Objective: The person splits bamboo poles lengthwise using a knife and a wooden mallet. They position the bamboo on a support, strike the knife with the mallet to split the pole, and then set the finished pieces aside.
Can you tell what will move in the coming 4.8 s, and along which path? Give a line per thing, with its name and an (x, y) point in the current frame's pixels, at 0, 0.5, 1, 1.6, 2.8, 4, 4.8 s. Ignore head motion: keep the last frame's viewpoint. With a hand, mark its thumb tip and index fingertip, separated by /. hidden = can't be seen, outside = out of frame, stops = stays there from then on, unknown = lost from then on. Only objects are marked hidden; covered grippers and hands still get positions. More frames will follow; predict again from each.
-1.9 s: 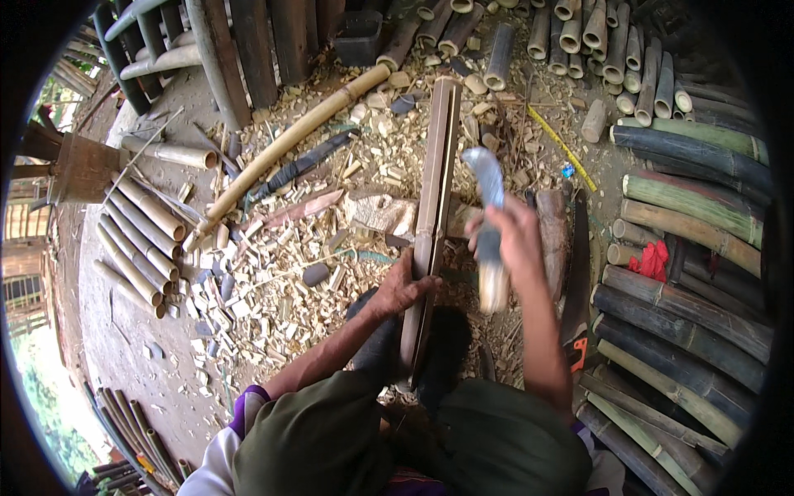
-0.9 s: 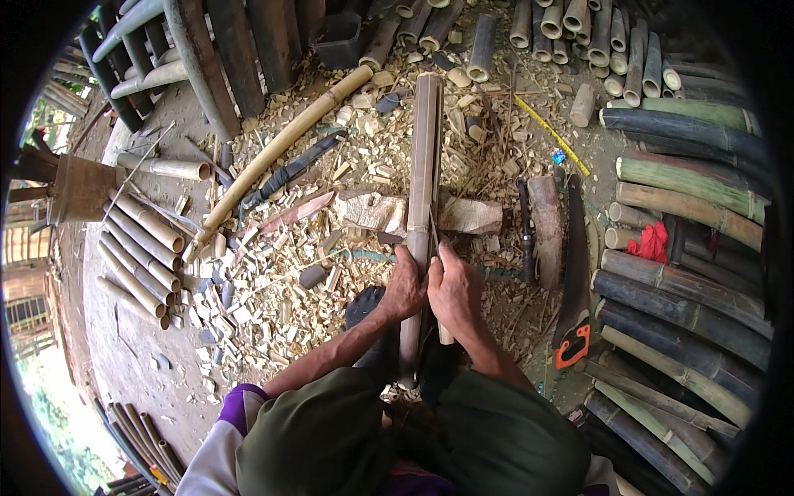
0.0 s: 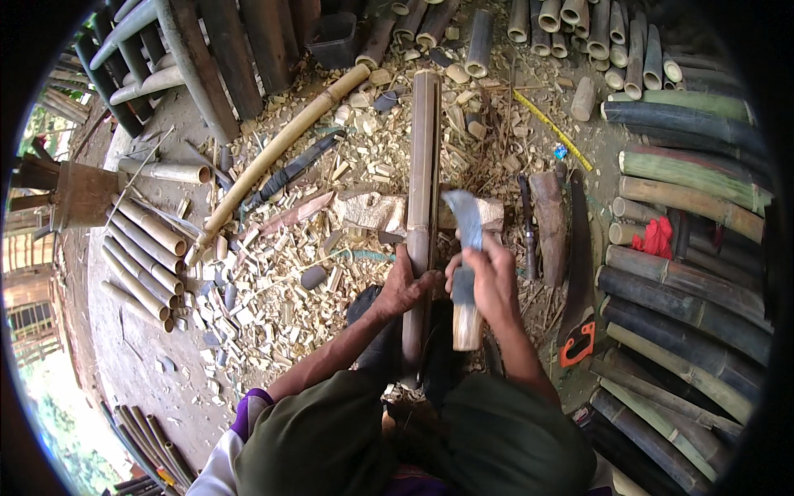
split brown bamboo pole: (421, 227) (419, 228) (417, 228) (421, 228) (415, 126) (422, 228) (420, 231)
curved knife with wooden handle: (468, 267) (455, 286) (449, 242) (484, 222) (524, 237) (470, 293) (448, 308)
left hand: (435, 273)/(413, 254) (437, 273)/(410, 257) (436, 273)/(412, 256) (434, 276)/(429, 254) (432, 143)/(417, 118) (411, 272)/(401, 245) (428, 293)/(414, 281)
right hand: (468, 243)/(456, 238) (456, 269)/(444, 259) (451, 222)/(443, 226) (484, 203)/(474, 187) (529, 220)/(515, 223) (471, 278)/(458, 264) (445, 290)/(436, 291)

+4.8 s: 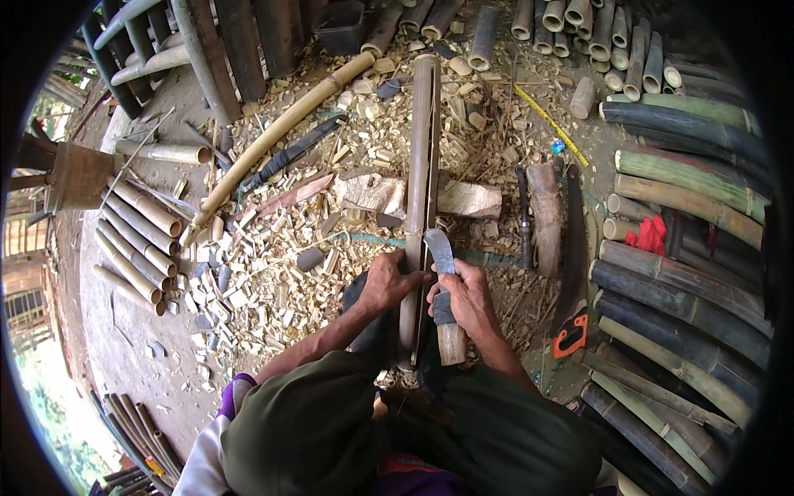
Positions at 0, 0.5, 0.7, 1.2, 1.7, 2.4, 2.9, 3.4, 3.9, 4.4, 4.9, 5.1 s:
curved knife with wooden handle: (445, 293) (447, 283) (452, 290) (452, 285) (442, 238) (449, 172) (468, 121) (455, 293) (447, 287) (450, 291) (443, 286) (460, 277)
right hand: (443, 274)/(434, 275) (441, 264)/(434, 270) (449, 272)/(438, 266) (450, 263)/(439, 263) (439, 211)/(432, 220) (449, 145)/(440, 146) (461, 95)/(446, 101) (450, 287)/(449, 290) (441, 282)/(446, 281) (445, 277)/(449, 283) (436, 267)/(443, 271) (443, 253)/(446, 263)

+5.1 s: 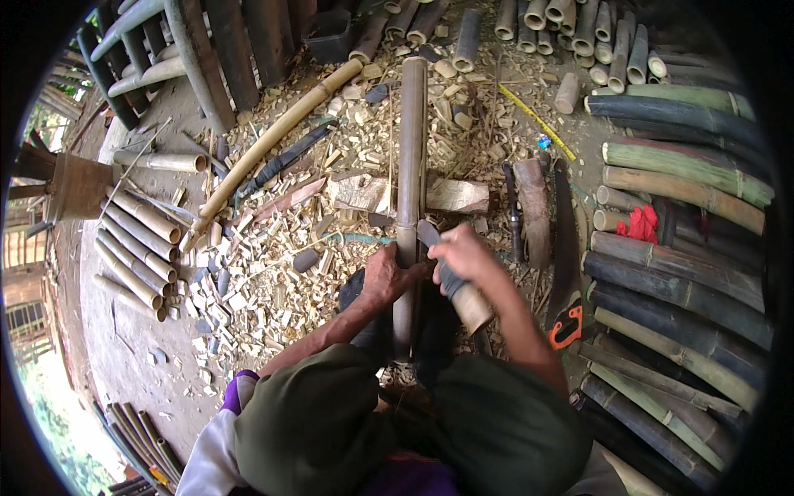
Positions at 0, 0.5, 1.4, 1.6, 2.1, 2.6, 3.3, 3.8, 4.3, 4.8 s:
curved knife with wooden handle: (449, 273) (432, 277) (433, 270) (428, 263) (442, 232) (429, 265) (428, 190) (429, 124) (449, 153) (425, 130)
left hand: (424, 270)/(399, 261) (418, 268)/(395, 260) (420, 269)/(395, 261) (419, 268)/(398, 260) (417, 277)/(403, 265) (419, 272)/(400, 262) (420, 275)/(394, 268) (421, 276)/(394, 269) (414, 279)/(407, 265) (412, 282)/(404, 267)
right hand: (432, 250)/(435, 261) (421, 259)/(429, 266) (427, 258)/(435, 268) (420, 251)/(429, 260) (439, 218)/(437, 232) (423, 258)/(429, 264) (424, 163)/(430, 174) (425, 98)/(428, 107) (439, 132)/(438, 134) (417, 106)/(421, 107)

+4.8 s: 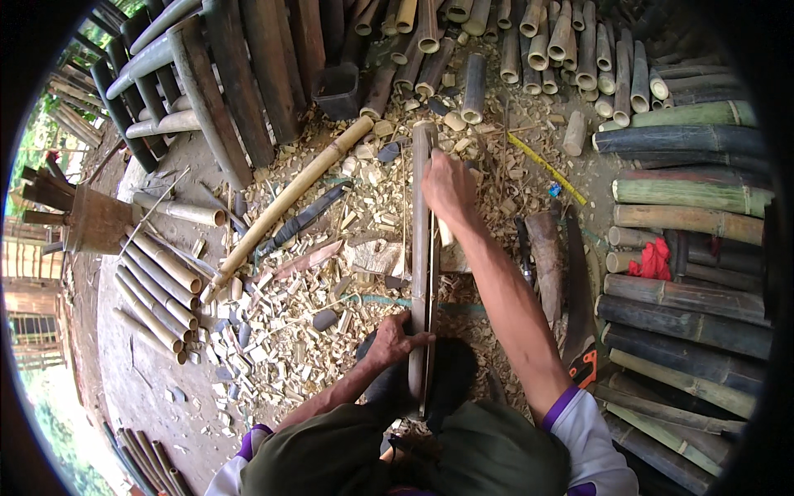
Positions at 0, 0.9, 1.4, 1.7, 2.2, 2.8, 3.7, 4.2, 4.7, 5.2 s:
curved knife with wooden handle: (439, 190) (454, 350) (453, 322) (455, 308) (457, 241) (480, 250) (451, 335) (451, 278) (446, 201) (471, 279)
right hand: (430, 165)/(435, 165) (452, 328)/(441, 328) (449, 298)/(440, 299) (450, 282)/(440, 286) (452, 212)/(442, 217) (475, 228)/(459, 224) (453, 319)/(445, 320) (453, 260)/(443, 258) (447, 177)/(443, 181) (473, 259)/(456, 250)

